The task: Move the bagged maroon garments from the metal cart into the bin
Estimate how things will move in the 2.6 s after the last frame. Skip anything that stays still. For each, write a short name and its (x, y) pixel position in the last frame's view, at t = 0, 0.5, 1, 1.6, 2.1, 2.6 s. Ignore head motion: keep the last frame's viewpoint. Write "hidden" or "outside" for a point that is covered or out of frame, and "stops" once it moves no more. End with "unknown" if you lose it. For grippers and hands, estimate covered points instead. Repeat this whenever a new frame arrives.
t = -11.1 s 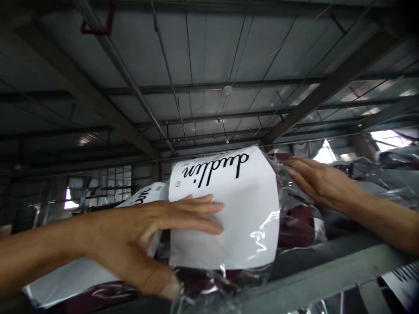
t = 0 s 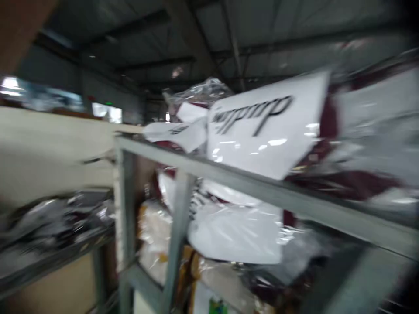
bagged maroon garment with white label and green sticker: hidden hidden (30, 313) (30, 313) (39, 305) (46, 297)

